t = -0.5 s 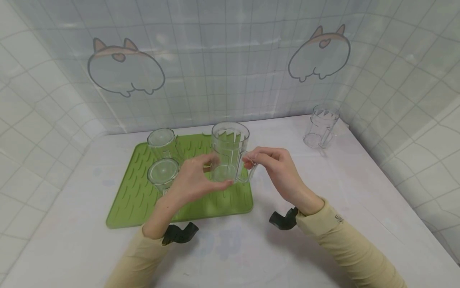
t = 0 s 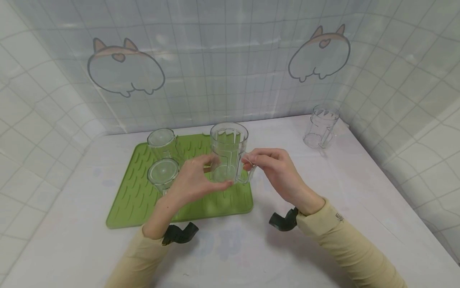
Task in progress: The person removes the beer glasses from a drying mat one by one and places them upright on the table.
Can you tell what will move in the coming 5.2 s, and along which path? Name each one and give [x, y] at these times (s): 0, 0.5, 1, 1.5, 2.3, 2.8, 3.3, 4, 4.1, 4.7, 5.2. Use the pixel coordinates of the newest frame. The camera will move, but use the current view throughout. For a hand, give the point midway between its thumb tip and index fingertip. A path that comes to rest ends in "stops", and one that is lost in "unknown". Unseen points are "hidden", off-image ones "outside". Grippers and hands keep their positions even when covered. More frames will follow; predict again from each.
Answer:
clear glass beer mug: [229, 152] [228, 153] [227, 154] [228, 154] [230, 151] [232, 149] [234, 149] [236, 149] [236, 149] [238, 148] [246, 140]
left hand: [219, 176] [220, 175] [221, 175] [220, 175] [191, 153] [155, 140] [126, 137] [119, 148] [118, 150] [109, 163] [114, 170]
right hand: [242, 161] [241, 163] [242, 165] [241, 165] [242, 161] [244, 158] [246, 157] [247, 155] [248, 155] [248, 153] [254, 146]

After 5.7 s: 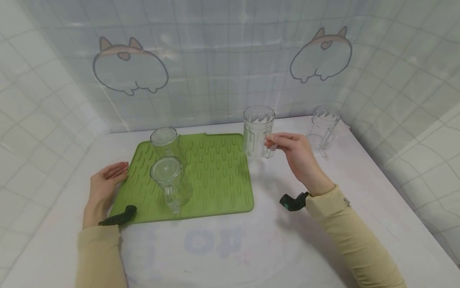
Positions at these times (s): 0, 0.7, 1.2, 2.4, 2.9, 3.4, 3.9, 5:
clear glass beer mug: [257, 132] [269, 125] [278, 123] [290, 128] [293, 127] stops
right hand: [263, 137] [273, 131] [281, 126] [292, 128] [296, 129] stops

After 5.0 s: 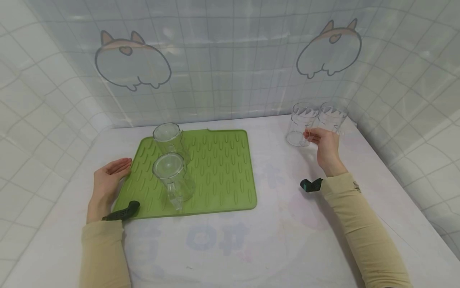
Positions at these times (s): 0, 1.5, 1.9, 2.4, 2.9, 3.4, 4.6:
right hand: [303, 127] [315, 124] [313, 120] [294, 124] [271, 134] [242, 148] [193, 174]

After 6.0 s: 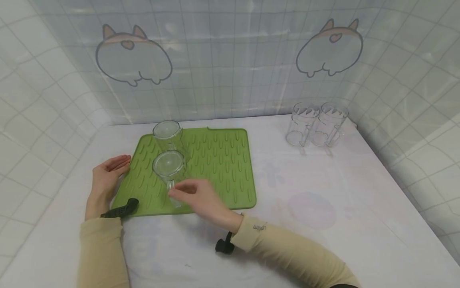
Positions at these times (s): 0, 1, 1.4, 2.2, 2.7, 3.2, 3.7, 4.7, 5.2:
clear glass beer mug: [172, 173] [172, 172] [172, 172] [175, 172] [178, 171] [187, 167] [200, 159] [232, 147] [237, 146]
right hand: [161, 194] [160, 195] [161, 195] [163, 194] [167, 193] [176, 189] [191, 179] [223, 163] [229, 161]

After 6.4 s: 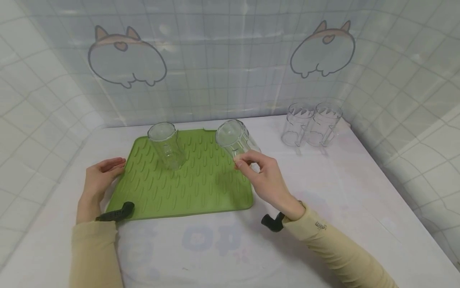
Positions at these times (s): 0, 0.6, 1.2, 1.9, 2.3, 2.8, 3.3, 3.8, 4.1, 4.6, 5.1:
clear glass beer mug: [237, 142] [239, 139] [239, 139] [238, 140] [236, 141] [232, 145] [229, 149] [229, 152] stops
left hand: [114, 164] [111, 143] [130, 124] [176, 136] [197, 146] [204, 147] [205, 148] [205, 151] stops
right hand: [229, 164] [230, 162] [231, 162] [229, 164] [227, 165] [223, 169] [219, 172] [217, 177] [217, 179] [216, 183] [214, 185]

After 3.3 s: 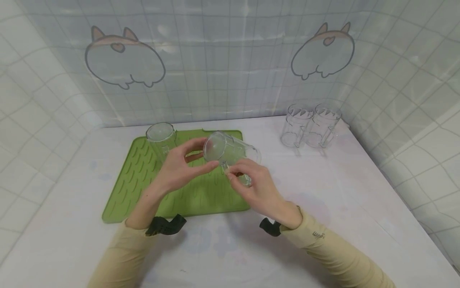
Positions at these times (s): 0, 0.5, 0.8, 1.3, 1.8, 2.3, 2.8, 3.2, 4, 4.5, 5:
clear glass beer mug: [231, 153] [230, 156] [231, 157] [231, 160] [229, 159] [228, 158] [226, 153] [223, 149] [219, 144] [217, 142] [214, 139]
left hand: [206, 152] [206, 155] [207, 156] [207, 158] [206, 158] [207, 157] [202, 151] [200, 148] [193, 143] [190, 141] [186, 139]
right hand: [221, 177] [219, 181] [218, 184] [217, 188] [215, 190] [215, 187] [216, 181] [223, 173] [231, 164] stops

